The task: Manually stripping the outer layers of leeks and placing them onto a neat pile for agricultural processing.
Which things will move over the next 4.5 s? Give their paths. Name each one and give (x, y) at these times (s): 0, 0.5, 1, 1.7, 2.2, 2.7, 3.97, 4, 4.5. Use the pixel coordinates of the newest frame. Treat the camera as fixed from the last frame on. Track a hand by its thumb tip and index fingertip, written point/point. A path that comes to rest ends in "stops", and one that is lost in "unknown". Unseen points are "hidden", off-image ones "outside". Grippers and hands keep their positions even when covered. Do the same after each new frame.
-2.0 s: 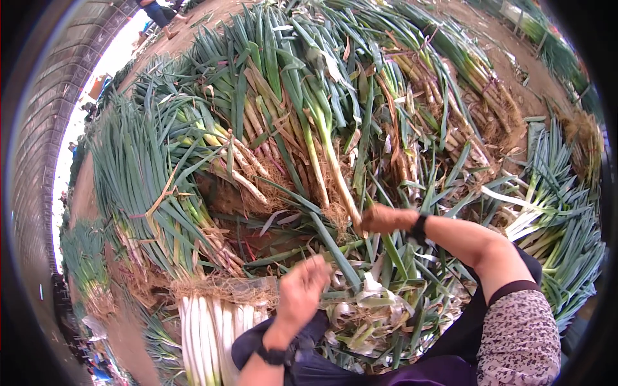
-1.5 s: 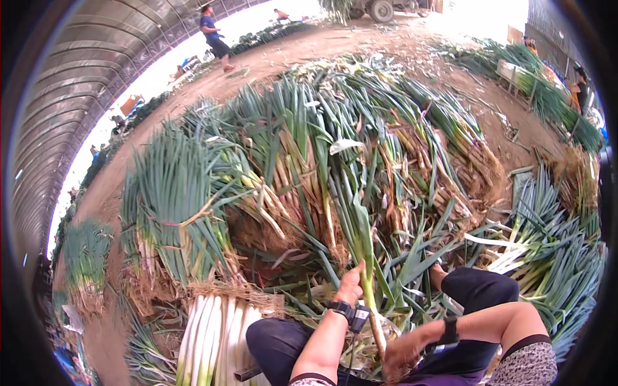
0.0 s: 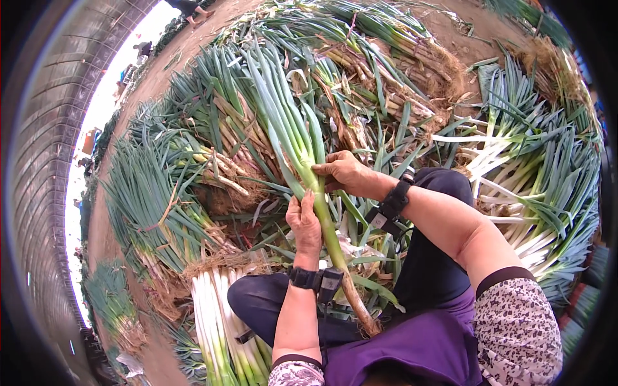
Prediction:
large leek with thick white stalk: (315, 188) (313, 162) (292, 168) (316, 131) (310, 143) (322, 151) (339, 175) (344, 174) (351, 132)
left hand: (307, 194)/(313, 191) (295, 204)/(284, 199) (282, 156)/(289, 154) (314, 141)/(325, 130) (337, 168)/(329, 165) (336, 173)/(335, 176) (365, 208)/(366, 209) (370, 214)/(371, 215) (362, 188)/(344, 176)
right hand: (313, 164)/(316, 170) (317, 142)/(314, 147) (320, 194)/(323, 193) (310, 113)/(304, 122) (307, 157)/(307, 139) (316, 162)/(313, 150) (326, 171)/(319, 171) (331, 169)/(325, 170) (331, 120)/(333, 115)

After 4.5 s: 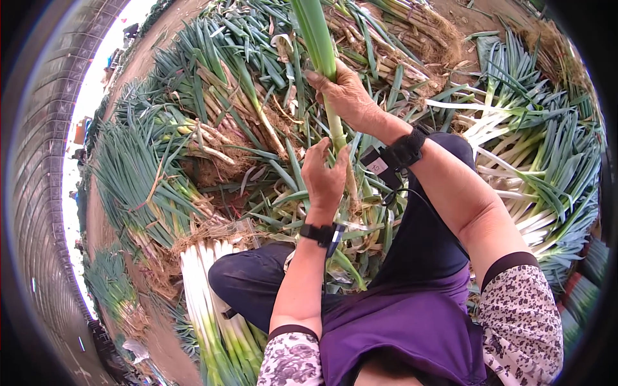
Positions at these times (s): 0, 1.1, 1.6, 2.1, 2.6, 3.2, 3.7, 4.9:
large leek with thick white stalk: (329, 89) (339, 99) (356, 87) (347, 98) (317, 102) (312, 101) (350, 92) (368, 91)
left hand: (345, 150)/(325, 138) (324, 168)/(332, 168) (338, 167)/(337, 160) (357, 169)/(361, 171) (335, 216)/(332, 222) (323, 163)/(324, 163) (334, 199)/(337, 209) (346, 193)/(349, 199)
right hand: (306, 76)/(309, 72) (317, 80)/(325, 82) (345, 42)/(331, 54) (334, 54)/(318, 71) (309, 95)/(306, 92) (305, 112)/(310, 107) (336, 71)/(340, 72) (370, 38)/(356, 54)

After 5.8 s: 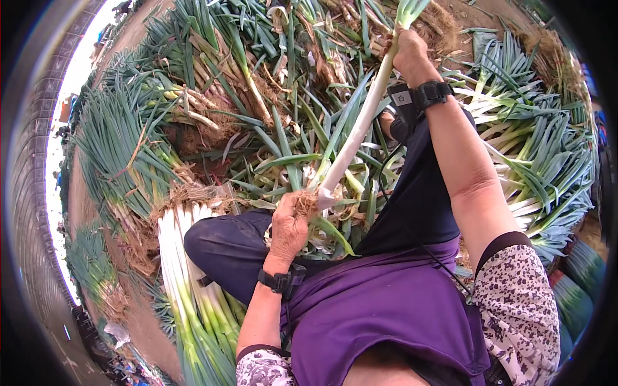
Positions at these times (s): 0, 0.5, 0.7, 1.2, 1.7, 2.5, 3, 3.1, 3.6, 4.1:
large leek with thick white stalk: (390, 60) (403, 61) (399, 56) (415, 59) (407, 61) (409, 54) (397, 37) (386, 33) (382, 18) (376, 46)
left hand: (307, 203)/(309, 202) (336, 206)/(317, 186) (335, 189)/(316, 192) (348, 181)/(330, 166) (324, 194)/(322, 199) (324, 233)/(324, 239) (346, 139)/(331, 118) (367, 125)/(360, 117) (311, 114)/(318, 118) (361, 124)/(359, 127)
right hand: (398, 24)/(394, 31) (407, 33)/(406, 37) (400, 27)/(399, 32) (414, 45)/(413, 43) (404, 40)/(402, 38) (418, 27)/(411, 33) (422, 5)/(397, 11) (408, 3)/(382, 13) (400, 2)/(373, 16) (392, 8)/(366, 23)

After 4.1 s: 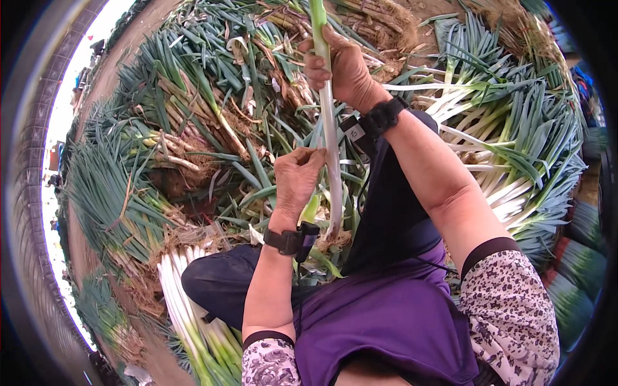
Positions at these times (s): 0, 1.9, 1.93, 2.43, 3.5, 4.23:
large leek with thick white stalk: (323, 68) (382, 75) (383, 76) (379, 58) (456, 85) (456, 85)
left hand: (323, 151)/(323, 153) (293, 196)/(296, 199) (292, 200)/(300, 209) (286, 210)/(242, 187) (266, 203)/(265, 209) (248, 200)/(243, 196)
right hand: (330, 25)/(308, 48) (390, 45)/(384, 52) (391, 46)/(385, 53) (397, 28)/(380, 37) (371, 15)/(374, 22) (262, 155)/(259, 155)

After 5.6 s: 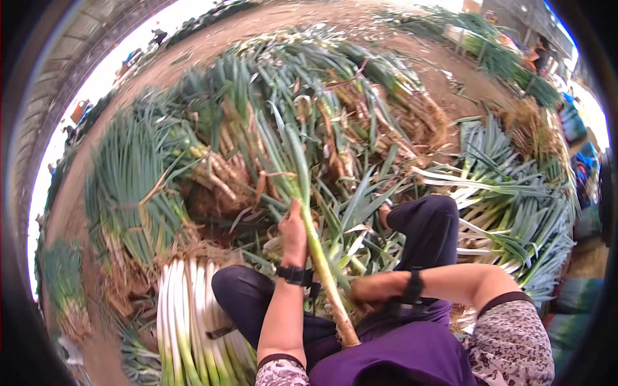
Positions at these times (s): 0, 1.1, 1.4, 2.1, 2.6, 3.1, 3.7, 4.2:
leek with slender stalk and bushy roots: (305, 212) (338, 185) (342, 185) (346, 169) (352, 168) (344, 188) (338, 191) (335, 195)
left hand: (295, 199)/(307, 209) (286, 167)/(285, 166) (305, 212)/(304, 216) (342, 214)/(342, 206) (324, 239)/(321, 243) (336, 216)/(335, 216) (331, 222)/(331, 224) (316, 228)/(328, 229)
right hand: (343, 289)/(355, 296) (327, 176)/(327, 181) (335, 168)/(331, 172) (336, 156)/(336, 155) (344, 154)/(341, 153) (335, 169)/(328, 167) (328, 170)/(321, 166) (329, 178)/(315, 177)

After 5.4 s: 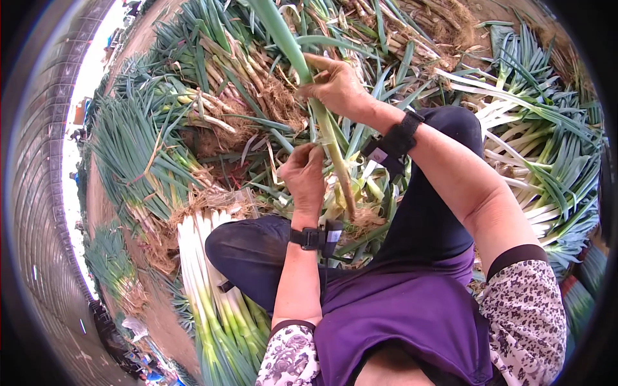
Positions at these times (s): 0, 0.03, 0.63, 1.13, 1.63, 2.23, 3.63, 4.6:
leek with slender stalk and bushy roots: (313, 95) (315, 92) (322, 75) (367, 62) (351, 82) (349, 84) (371, 75) (391, 66)
left hand: (319, 146)/(318, 143) (315, 147)/(314, 143) (338, 169)/(330, 172) (347, 138)/(340, 129) (359, 144)/(359, 146) (306, 140)/(317, 139) (354, 180)/(360, 190) (330, 250)/(337, 265)
right hand: (300, 94)/(301, 60) (300, 90)/(303, 58) (309, 64)/(319, 37) (370, 26)/(358, 25) (344, 46)/(329, 44) (342, 47)/(328, 50) (370, 32)/(361, 36) (399, 35)/(395, 37)

